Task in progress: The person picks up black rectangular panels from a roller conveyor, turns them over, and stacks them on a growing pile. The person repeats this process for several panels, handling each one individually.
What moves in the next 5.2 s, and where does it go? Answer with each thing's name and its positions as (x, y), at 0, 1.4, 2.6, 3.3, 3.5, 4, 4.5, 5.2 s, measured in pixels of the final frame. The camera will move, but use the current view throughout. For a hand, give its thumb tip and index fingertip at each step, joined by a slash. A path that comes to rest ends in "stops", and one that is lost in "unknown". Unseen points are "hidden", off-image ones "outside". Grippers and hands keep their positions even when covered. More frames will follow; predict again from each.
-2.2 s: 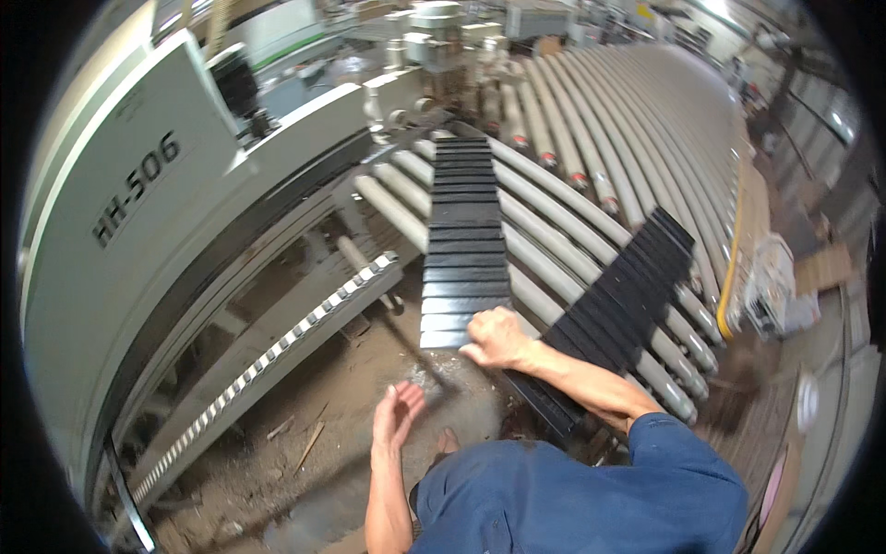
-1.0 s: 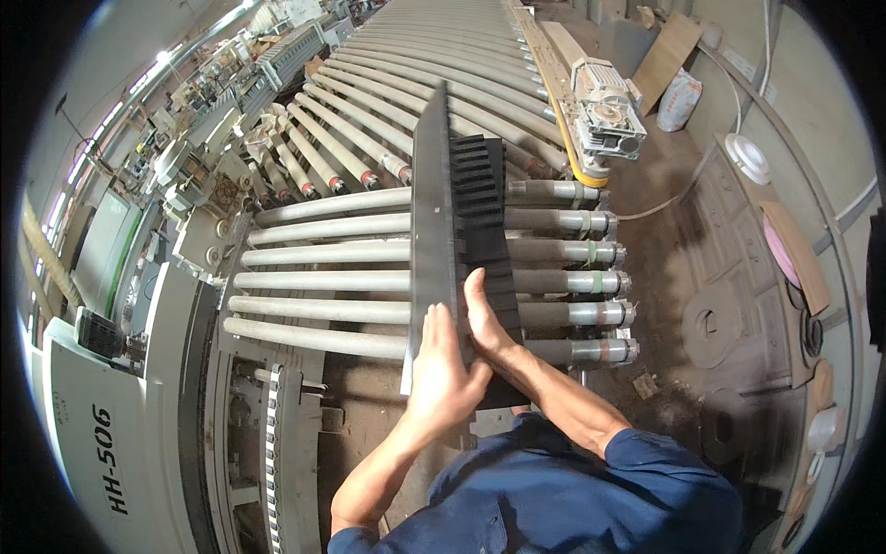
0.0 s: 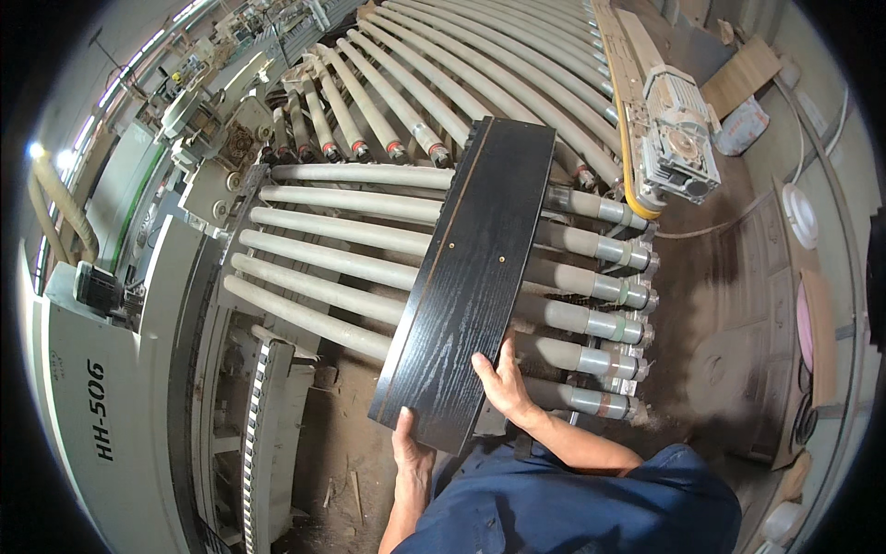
black grooved rectangular panel: (471, 263) (449, 329) (466, 307) (452, 470) (484, 528) outside outside outside
small stack of black grooved panels: hidden (429, 281) (468, 273) (436, 386) (443, 464) outside (566, 551) hidden
left hand: (407, 412)/(417, 397) (327, 446)/(312, 417) (346, 416)/(299, 372) (410, 535)/(362, 520) outside outside outside/(707, 539) unknown
right hand: (478, 357)/(505, 327) (564, 168)/(554, 164) (637, 140)/(606, 147) (399, 367)/(391, 349) (367, 405)/(367, 393) (334, 531)/(349, 512) outside outside

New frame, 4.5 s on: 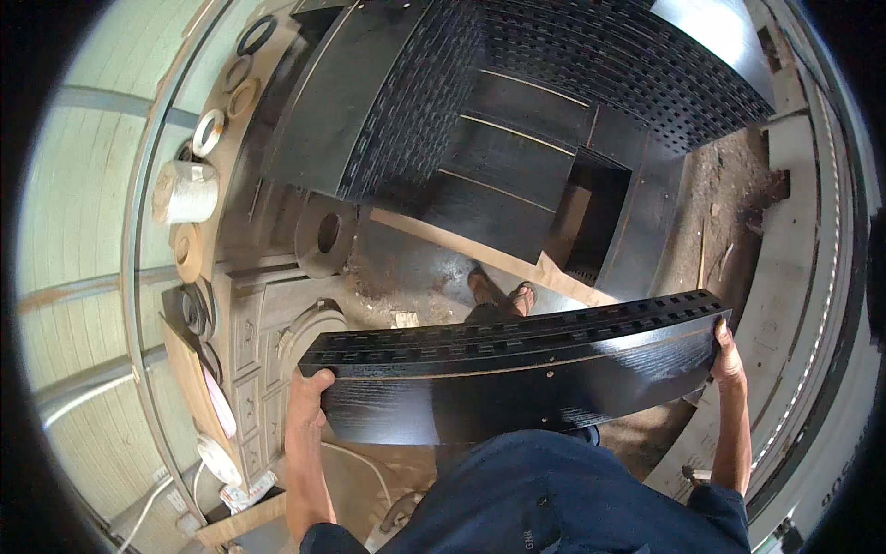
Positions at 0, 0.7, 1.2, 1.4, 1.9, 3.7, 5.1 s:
black grooved rectangular panel: (540, 391) (510, 179) outside outside outside hidden hidden
left hand: (330, 368)/(330, 341) (202, 145)/(227, 146) outside unknown
right hand: (727, 321)/(701, 309) (783, 148)/(744, 148) unknown

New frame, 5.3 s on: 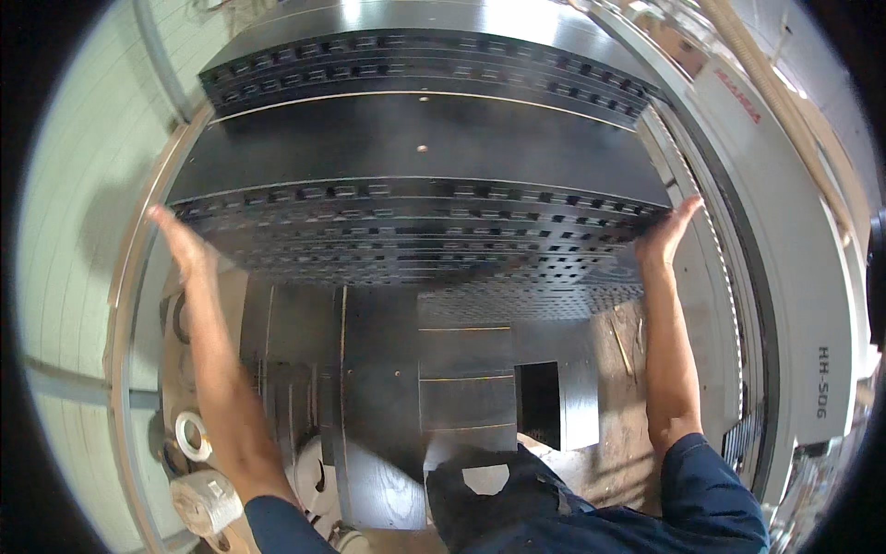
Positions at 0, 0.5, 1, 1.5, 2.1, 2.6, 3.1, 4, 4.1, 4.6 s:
black grooved rectangular panel: (422, 130) (423, 130) (412, 130) (412, 131) (428, 130) (410, 112) stops
left hand: (144, 214)/(161, 207) (144, 210)/(165, 203) (133, 207)/(157, 190) (146, 162)/(197, 148) (201, 127)/(241, 121) (179, 104)/(225, 89) (187, 127)/(235, 113) (183, 389)/(199, 363) (186, 407)/(203, 382) (173, 199)/(193, 194)
right hand: (695, 197)/(659, 183) (700, 204)/(662, 183) (677, 201)/(661, 195) (670, 193)/(649, 184) (683, 196)/(661, 187) stops

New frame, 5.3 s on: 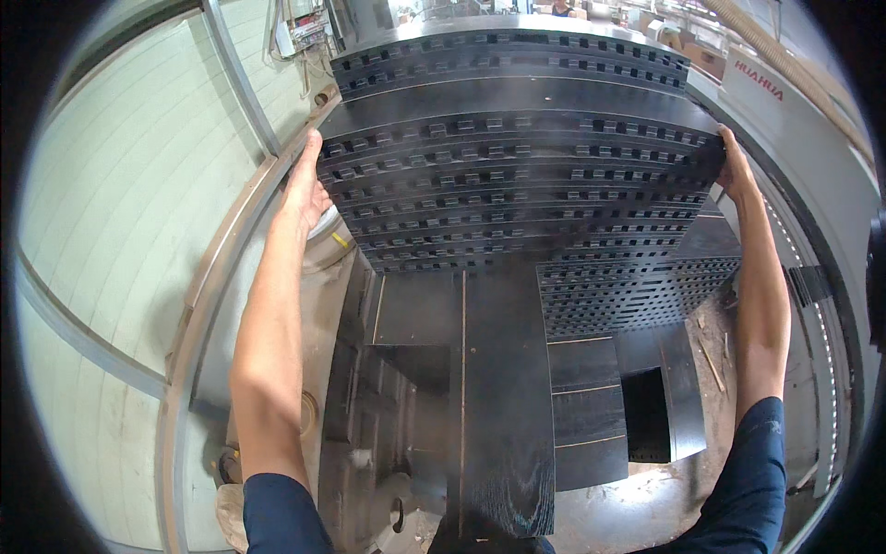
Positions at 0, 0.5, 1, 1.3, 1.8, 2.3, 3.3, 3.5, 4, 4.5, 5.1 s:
left hand: (315, 131)/(330, 154) (310, 134)/(329, 152) (329, 191)/(360, 194) (326, 182)/(361, 186) (364, 97)/(382, 95) (369, 85)/(383, 86) (336, 84)/(356, 85) (332, 96)/(358, 92) (346, 101)/(384, 104) (324, 133)/(339, 134) (296, 134)/(307, 145)
right hand: (719, 126)/(707, 137) (721, 122)/(708, 138) (580, 141)/(608, 94) (536, 156)/(554, 92) (531, 161)/(544, 95) (532, 167)/(546, 99) unknown

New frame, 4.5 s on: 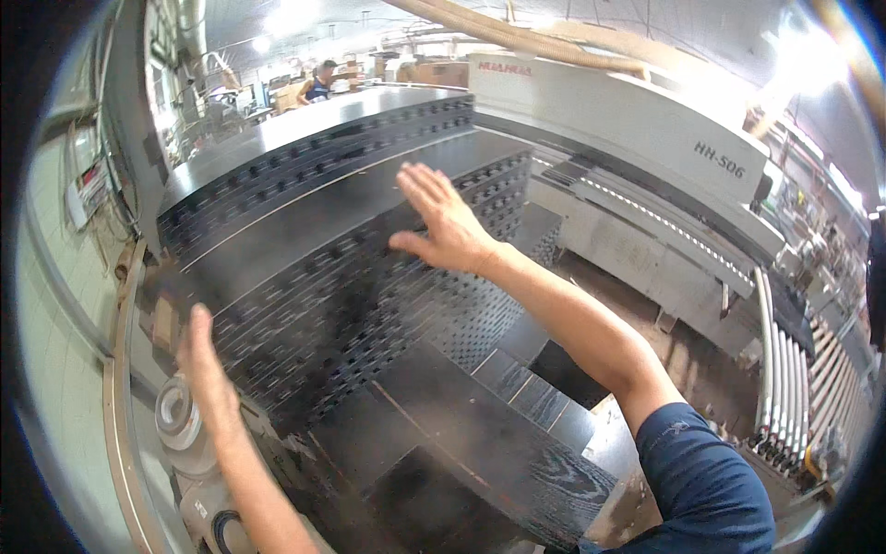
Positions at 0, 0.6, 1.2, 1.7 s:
left hand: (197, 310)/(202, 304) (153, 320)/(162, 329) (166, 310)/(184, 324) (169, 298)/(195, 313)
right hand: (402, 237)/(411, 175) (516, 144)/(512, 163) (515, 146)/(505, 163) (535, 168)/(516, 179)

